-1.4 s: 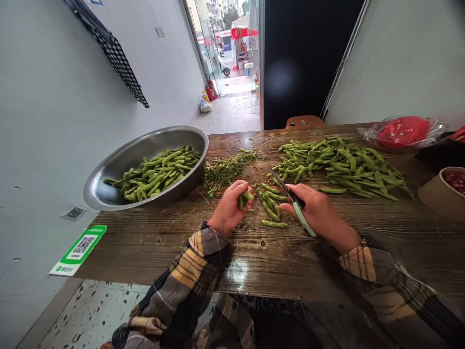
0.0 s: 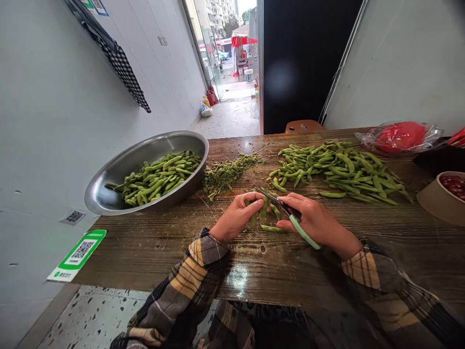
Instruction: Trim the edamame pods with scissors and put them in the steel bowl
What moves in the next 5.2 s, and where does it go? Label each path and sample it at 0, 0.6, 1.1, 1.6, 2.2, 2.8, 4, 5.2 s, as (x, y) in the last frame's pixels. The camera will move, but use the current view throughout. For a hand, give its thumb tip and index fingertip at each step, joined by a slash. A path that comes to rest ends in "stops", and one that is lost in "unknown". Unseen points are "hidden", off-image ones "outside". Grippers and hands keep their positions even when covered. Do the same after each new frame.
scissors with pale green handles: (291, 213) (290, 214) (293, 209) (292, 211) (297, 205) (296, 206) (288, 215) (293, 211)
handful of green edamame pods: (252, 207) (250, 204) (247, 198) (253, 201) (250, 206) (264, 216) (254, 204) (248, 204)
single green edamame pod: (272, 229) (272, 229) (272, 229) (272, 229) (272, 229) (277, 218) (262, 201) (259, 194)
left hand: (267, 201)/(271, 205) (269, 206)/(267, 208) (254, 191)/(250, 190) (264, 197)/(259, 196) (257, 192)/(254, 199) (275, 223)/(275, 224) (271, 207)/(274, 208) (257, 193)/(255, 196)
right hand: (278, 224)/(274, 203) (280, 224)/(276, 207) (280, 218)/(279, 198) (277, 220)/(277, 198) (282, 210)/(282, 194) (282, 210)/(281, 195) (280, 223)/(277, 206) (280, 221)/(278, 199)

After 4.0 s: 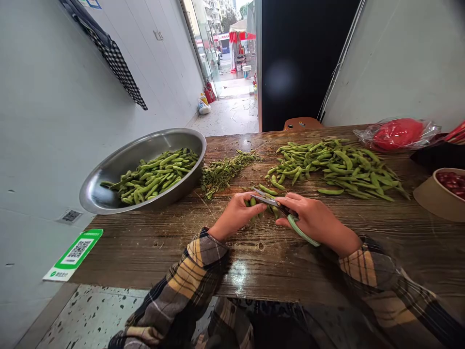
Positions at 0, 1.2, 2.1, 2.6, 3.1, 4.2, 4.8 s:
scissors with pale green handles: (286, 212) (291, 209) (295, 203) (293, 201) (295, 202) (288, 208) (288, 208)
handful of green edamame pods: (252, 202) (246, 202) (229, 193) (247, 190) (243, 192) (251, 197) (250, 199)
left hand: (269, 205)/(272, 205) (255, 191)/(253, 194) (230, 178)/(229, 183) (258, 196)/(254, 197) (257, 197)/(253, 198) (270, 201)/(265, 201) (261, 190)/(256, 190)
right hand: (278, 221)/(275, 204) (278, 218)/(276, 197) (281, 207)/(280, 193) (281, 207)/(280, 191) (282, 208)/(280, 190) (278, 217)/(275, 203) (276, 220)/(274, 198)

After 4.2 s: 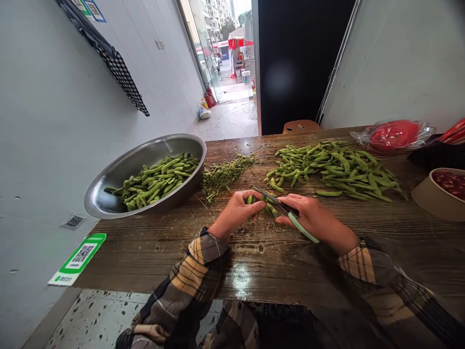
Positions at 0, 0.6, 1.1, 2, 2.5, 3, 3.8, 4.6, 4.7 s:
scissors with pale green handles: (287, 210) (287, 210) (288, 210) (299, 195) (300, 192) (299, 194) (289, 207) stops
handful of green edamame pods: (251, 200) (250, 202) (251, 204) (189, 168) hidden hidden hidden hidden hidden
handful of green edamame pods: hidden hidden hidden hidden hidden (270, 192) (262, 195) stops
left hand: (269, 204)/(265, 204) (260, 192)/(255, 193) (262, 194)/(259, 194) (205, 170)/(203, 164) (266, 192)/(270, 193) (273, 200)/(269, 196) (275, 201)/(271, 200) (274, 201)/(269, 206) (272, 199)/(266, 204)
right hand: (277, 220)/(275, 205) (276, 222)/(273, 200) (277, 217)/(276, 205) (288, 197)/(287, 186) (288, 195)/(288, 186) (286, 198)/(286, 185) (280, 220)/(275, 200) stops

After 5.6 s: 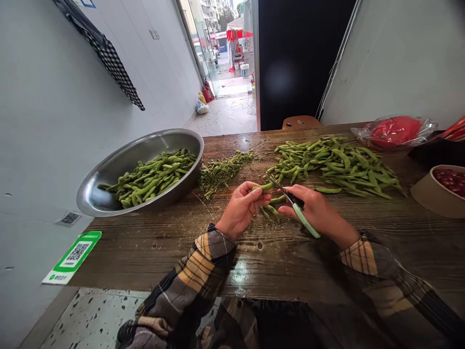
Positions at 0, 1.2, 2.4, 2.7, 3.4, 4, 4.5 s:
handful of green edamame pods: (262, 189) (253, 195) (251, 195) (258, 200) (253, 197) (258, 201) (254, 196)
left hand: (263, 190)/(259, 189) (267, 196)/(267, 197) (257, 188)/(253, 188) (267, 194)/(262, 195) (257, 191)/(254, 189) (268, 204)/(266, 203) (273, 196)/(270, 198)

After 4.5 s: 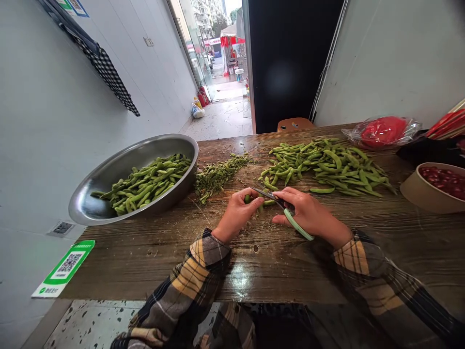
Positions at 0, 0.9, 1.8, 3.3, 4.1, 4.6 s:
scissors with pale green handles: (283, 207) (287, 203) (287, 203) (297, 190) (288, 202) (287, 204)
handful of green edamame pods: (248, 199) (244, 195) (247, 197) (263, 200) (247, 192) (253, 195)
left hand: (267, 198)/(265, 201) (257, 192)/(253, 193) (257, 193)/(253, 190) (265, 205)/(269, 203) (260, 189)/(258, 188) (268, 196)/(267, 197)
right hand: (274, 219)/(270, 197) (275, 212)/(274, 193) (274, 212)/(273, 194) (284, 191)/(284, 183) (275, 211)/(274, 191) (274, 215)/(272, 196)

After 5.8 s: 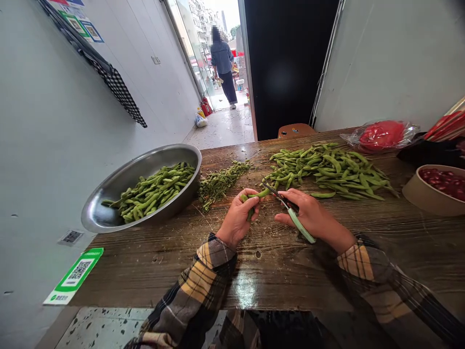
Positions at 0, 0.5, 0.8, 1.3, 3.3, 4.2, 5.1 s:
scissors with pale green handles: (289, 208) (284, 206) (296, 199) (308, 186) (343, 171) (332, 176) (327, 179)
handful of green edamame pods: (249, 203) (248, 199) (245, 200) (174, 166) hidden hidden hidden
heap of untrimmed edamame pods: (288, 169) (288, 169) (288, 169) (288, 169) hidden (314, 210) (314, 210)
left hand: (261, 198)/(256, 196) (256, 191)/(252, 190) (249, 193)/(245, 190) (191, 162)/(186, 165) unknown
right hand: (276, 217)/(274, 197) (273, 215)/(274, 198) (278, 204)/(280, 190) (295, 185)/(295, 177) (329, 166)/(325, 160) (321, 174)/(318, 168) (315, 179)/(312, 170)

